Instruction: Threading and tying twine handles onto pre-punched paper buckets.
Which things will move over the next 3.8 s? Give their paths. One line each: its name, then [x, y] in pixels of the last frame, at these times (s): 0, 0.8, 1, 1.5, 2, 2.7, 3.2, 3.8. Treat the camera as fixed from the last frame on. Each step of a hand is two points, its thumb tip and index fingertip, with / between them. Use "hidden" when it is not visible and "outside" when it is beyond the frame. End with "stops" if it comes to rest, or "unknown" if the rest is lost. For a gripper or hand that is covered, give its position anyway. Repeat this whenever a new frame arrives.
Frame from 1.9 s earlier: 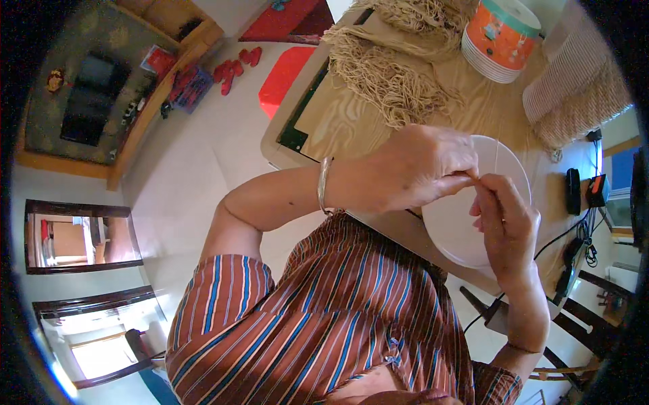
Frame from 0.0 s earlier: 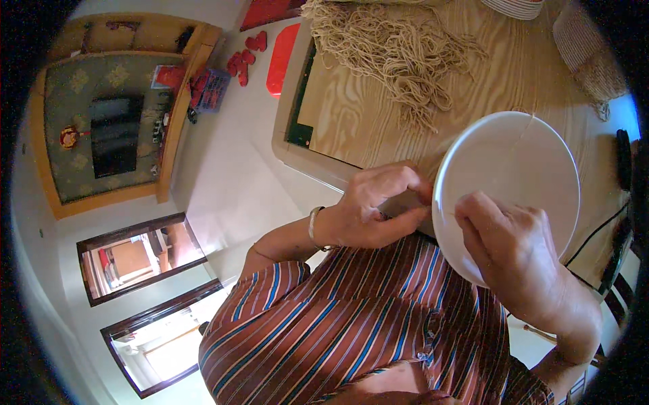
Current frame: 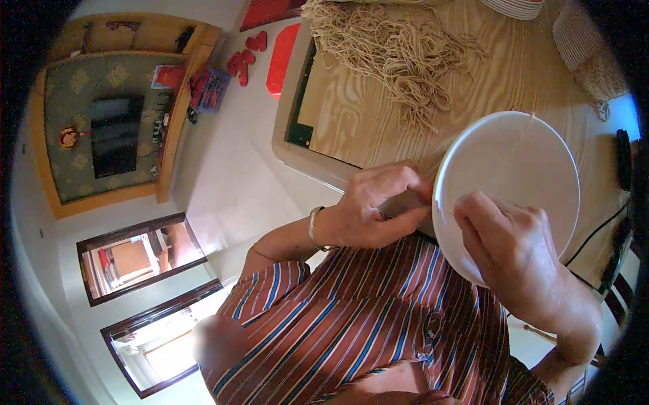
short piece of beige twine: [515, 152] [511, 151] [513, 146] [510, 144] [510, 144] [507, 147] [507, 151] [508, 134]
left hand: [423, 210]/[424, 196] [425, 207]/[427, 194] [424, 208]/[427, 196] [423, 209]/[426, 197] [424, 208]/[425, 197] [428, 208]/[429, 200] [413, 199]/[413, 196] [411, 175]/[415, 164]
right hand: [470, 226]/[475, 222] [464, 226]/[467, 219] [464, 223]/[466, 214] [467, 218]/[468, 213] [460, 212]/[459, 207] [451, 206]/[454, 200] [458, 214]/[456, 188] [471, 203]/[468, 203]

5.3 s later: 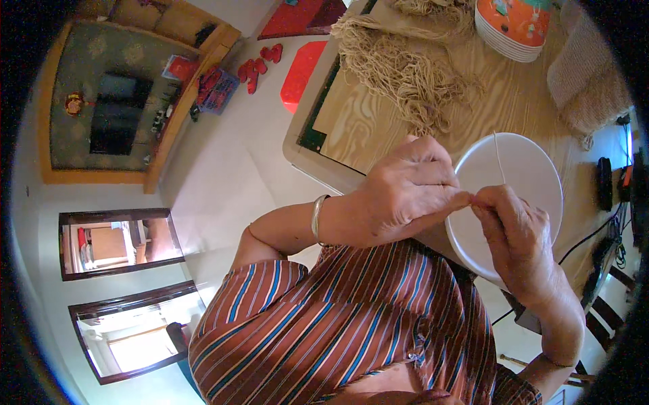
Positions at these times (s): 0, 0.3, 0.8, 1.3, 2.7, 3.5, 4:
short piece of beige twine: [500, 167] [503, 173] [493, 169] [489, 168] [485, 167] stops
left hand: [453, 208]/[466, 196] [457, 208]/[462, 200] [441, 207]/[460, 196] [417, 192]/[426, 176] [420, 214]/[425, 197] stops
right hand: [478, 215]/[481, 206] [480, 218]/[482, 209] [477, 214]/[480, 213] [464, 219]/[467, 219] [454, 218]/[459, 218] [450, 216]/[449, 213] [448, 215]/[444, 211]

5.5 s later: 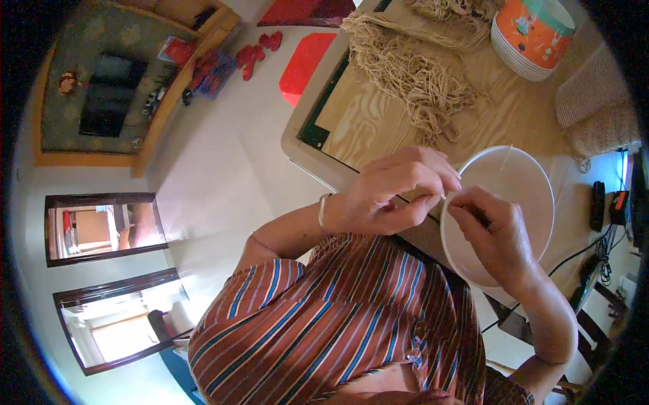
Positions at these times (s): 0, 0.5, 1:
short piece of beige twine: [500, 170] [478, 184] [494, 184]
left hand: [430, 194]/[439, 195] [466, 184]/[472, 175] [487, 179]/[487, 170]
right hand: [458, 213]/[458, 209] [464, 212]/[466, 200] [476, 223]/[471, 178]

